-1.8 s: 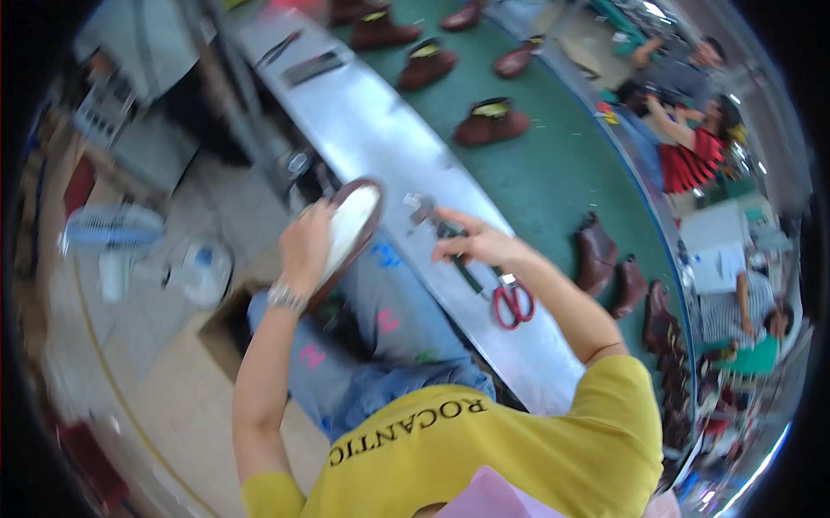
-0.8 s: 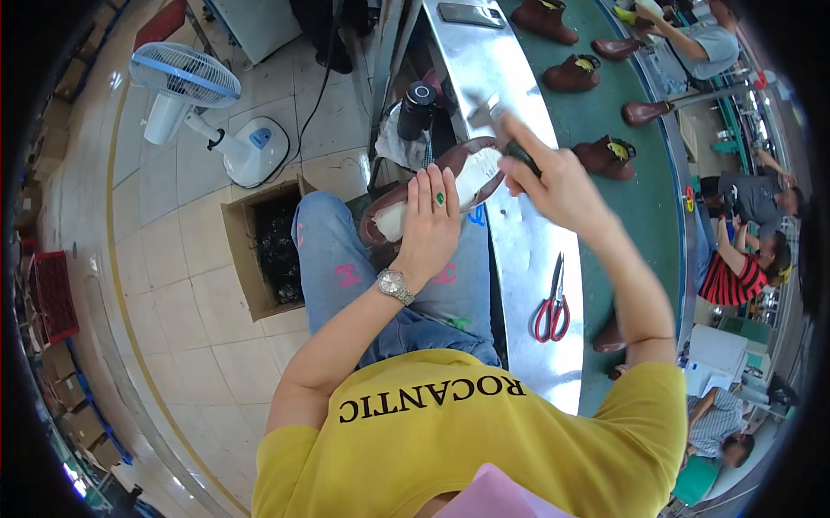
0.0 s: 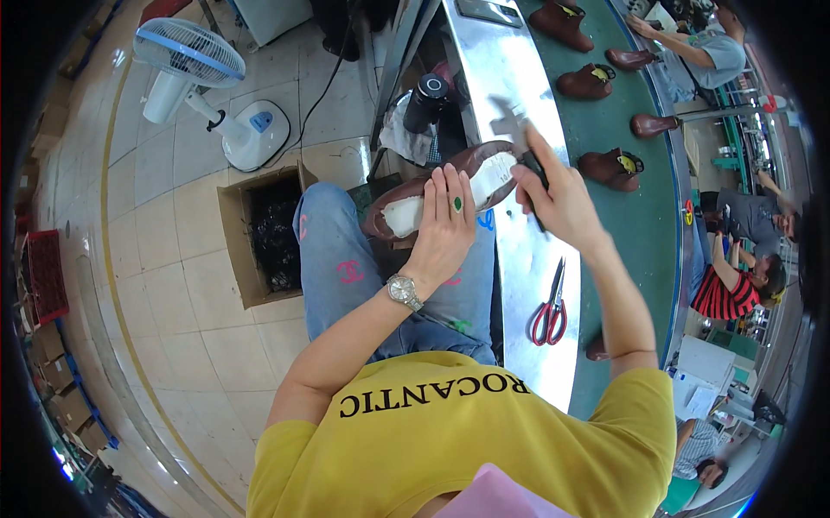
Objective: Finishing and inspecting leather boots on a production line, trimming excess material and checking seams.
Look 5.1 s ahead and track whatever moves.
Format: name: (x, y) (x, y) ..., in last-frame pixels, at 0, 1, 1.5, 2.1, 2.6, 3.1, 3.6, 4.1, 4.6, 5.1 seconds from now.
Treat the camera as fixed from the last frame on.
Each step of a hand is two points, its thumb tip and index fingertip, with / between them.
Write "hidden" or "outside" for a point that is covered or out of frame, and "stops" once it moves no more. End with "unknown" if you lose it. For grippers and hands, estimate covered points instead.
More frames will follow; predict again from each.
brown leather ankle boot: (444, 193) (450, 193) (446, 193) (385, 265) (404, 273) (401, 277) (400, 275) (404, 275) (396, 263) (390, 272)
green-handled lasting pliers: (527, 158) (487, 191) (451, 182) (434, 296) (412, 296) (383, 230) (385, 260) (375, 285) (370, 326) (500, 227)
left hand: (460, 212)/(462, 173) (447, 223)/(442, 184) (408, 229)/(412, 185) (357, 271)/(347, 258) (363, 275)/(380, 256) (391, 255)/(387, 224) (392, 279)/(386, 236) (385, 291)/(371, 251) (395, 333)/(398, 319) (408, 285)/(395, 235)
right hand: (514, 183)/(516, 141) (477, 218)/(474, 160) (454, 219)/(458, 157) (438, 320)/(432, 269) (429, 313)/(394, 271) (423, 252)/(372, 207) (411, 276)/(367, 233) (409, 300)/(364, 252) (418, 326)/(351, 304) (489, 250)/(505, 202)

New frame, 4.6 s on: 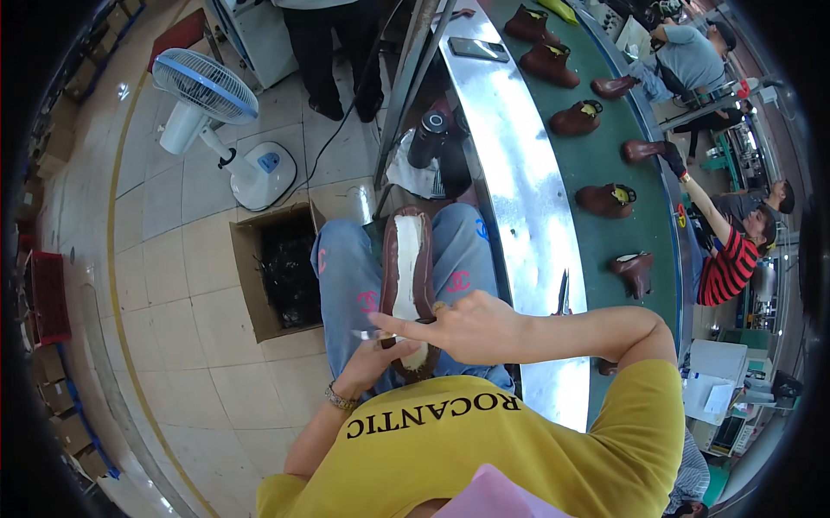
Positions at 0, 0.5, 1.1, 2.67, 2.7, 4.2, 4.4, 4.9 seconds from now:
brown leather ankle boot: (409, 287) (405, 292) (516, 206) (637, 315) (636, 318) stops
brown leather ankle boot: hidden hidden hidden hidden hidden (541, 219) (512, 223) (458, 276)
green-handled lasting pliers: (396, 333) (503, 237) (548, 263) stops
left hand: (415, 349)/(415, 336) (427, 297)/(408, 257) (514, 264)/(520, 166) (693, 321)/(695, 300) (700, 337)/(702, 317) (506, 279)/(519, 189) (486, 285)/(488, 194) (450, 329)/(444, 252)
right hand: (439, 333)/(377, 312) (496, 262)/(506, 217) (555, 251)/(565, 225) (655, 323)/(659, 321) (657, 322)/(660, 320) (588, 154)/(581, 175) (561, 153)/(544, 161) (505, 244)/(508, 200)

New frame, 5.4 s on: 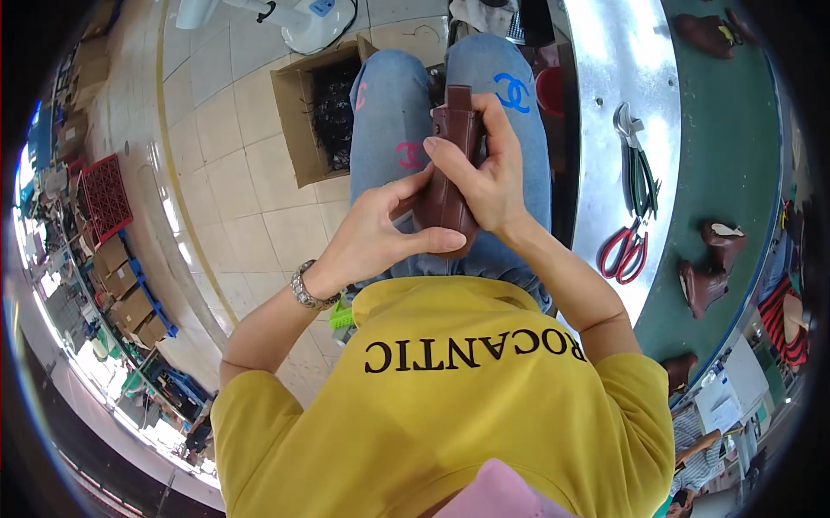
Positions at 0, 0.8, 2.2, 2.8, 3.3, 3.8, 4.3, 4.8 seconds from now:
brown leather ankle boot: (449, 175) (472, 165) (438, 142) (436, 136) (428, 136) (431, 142) (445, 139) (449, 144)
green-handled lasting pliers: (635, 158) (635, 158) (505, 114) (460, 41) (622, 87) (610, 127) stops
red-handled scissors: (628, 243) (628, 243) (628, 243) (628, 243) (628, 243) (623, 239) (468, 194) (635, 229)
left hand: (458, 244)/(440, 171) (466, 225)/(455, 124) (424, 29)/(444, 30) (428, 62)/(437, 35) (429, 130)/(395, 64) (394, 137)/(380, 162) (419, 144)/(402, 173) (449, 85)/(436, 70)
right hand: (432, 147)/(454, 115) (515, 105)/(496, 96) (492, 129)/(499, 79) (485, 79)/outside (602, 107)/(630, 75) (615, 247)/(628, 247) (500, 219)/(487, 232) (619, 232)/(627, 239)

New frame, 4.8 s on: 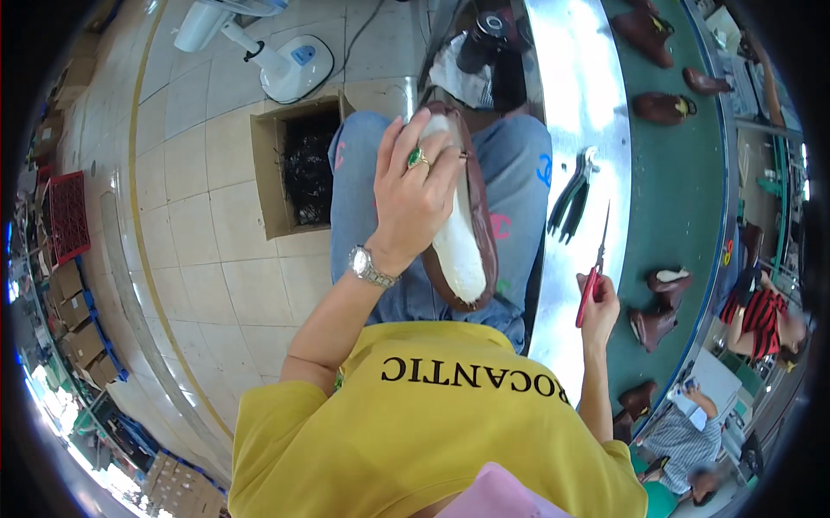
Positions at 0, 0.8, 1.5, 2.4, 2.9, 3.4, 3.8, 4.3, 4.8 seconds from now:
brown leather ankle boot: (454, 214) (484, 187) (503, 121) (498, 130) (500, 130) (497, 130) (502, 133) (496, 133) (406, 202)
green-handled lasting pliers: (573, 193) (591, 192) (592, 141) (580, 117) (582, 111) (537, 109) (526, 123) (561, 95) (444, 217)
left hand: (457, 163)/(449, 148) (517, 200)/(520, 151) (517, 133)/(509, 93) (512, 157)/(516, 112) (515, 154)/(516, 114) (517, 154)/(517, 118) (486, 160)/(490, 113) (466, 172)/(454, 92) (376, 200)/(373, 200)
right hand: (579, 279)/(586, 284) (596, 177)/(594, 169) (570, 157)/(552, 120) (573, 133)/(572, 82) (573, 135)/(577, 93) (549, 158)/(553, 100) (535, 158)/(537, 96) (557, 127)/(559, 76) (474, 246)/(454, 189)

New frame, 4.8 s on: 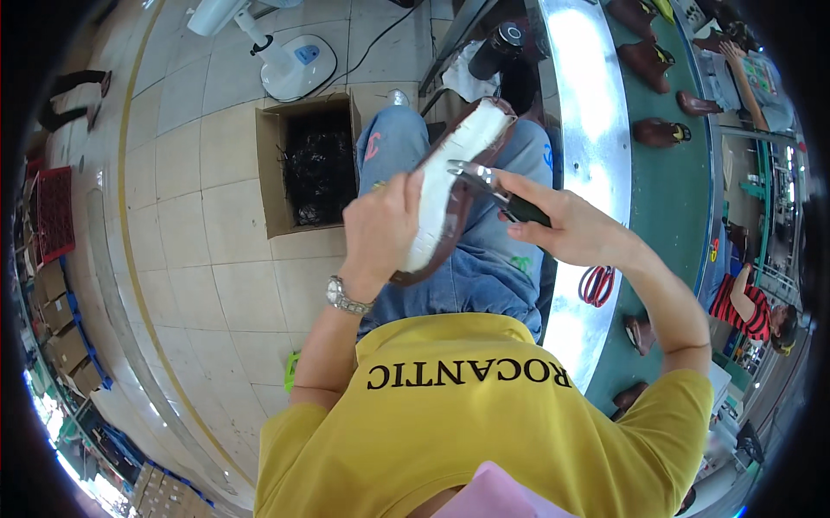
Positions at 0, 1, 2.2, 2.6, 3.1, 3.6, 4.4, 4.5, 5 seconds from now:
brown leather ankle boot: (447, 188) (464, 219) (471, 193) (467, 194) (459, 203) (467, 199) (459, 229) (458, 230) (487, 207)
green-handled lasting pliers: (503, 196) (489, 134) (469, 220) (452, 232) (580, 174) (590, 198) stops
left hand: (421, 183)/(412, 186) (469, 177)/(459, 149) (470, 243)/(442, 168) (471, 272)/(438, 177) (494, 226)/(469, 151) (474, 265)/(463, 158) (502, 278)/(475, 232) (503, 277)/(473, 230) (533, 264)/(484, 190)
right hand: (517, 228)/(496, 176) (517, 174)/(479, 119) (503, 243)/(447, 199) (503, 246)/(449, 201) (568, 188)/(585, 148) (552, 198)/(569, 159) (474, 206)/(484, 171) (475, 205)/(486, 172) (505, 177)/(501, 160)

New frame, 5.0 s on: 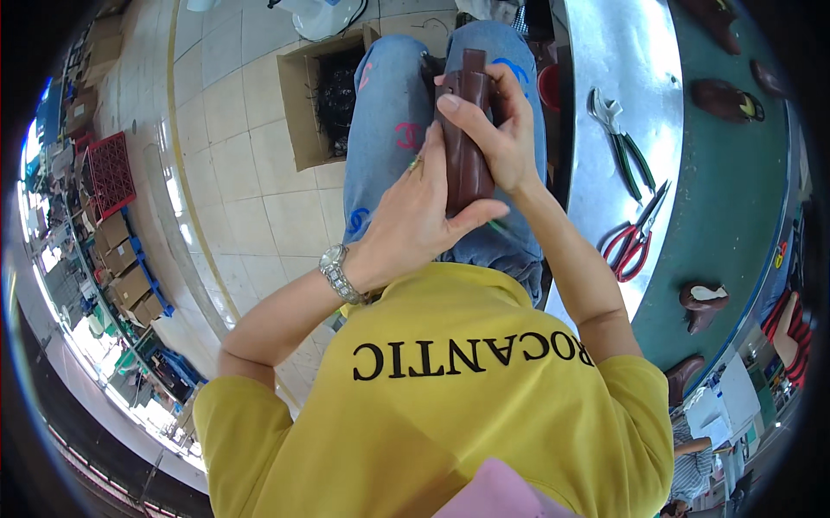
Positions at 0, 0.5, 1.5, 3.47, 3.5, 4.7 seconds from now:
brown leather ankle boot: (466, 140) (456, 200) (727, 238) (720, 282) stops
left hand: (497, 216)/(438, 121) (386, 154)/(445, 163) (641, 219)/(660, 122) (441, 214)/(448, 109) (442, 219)/(449, 118) (465, 215)/(448, 109)
right hand: (445, 102)/(454, 82) (425, 241)/(441, 208) (779, 262)/(789, 277) (515, 101)/(536, 55) (483, 103)/(508, 61) (581, 112)/(595, 87)

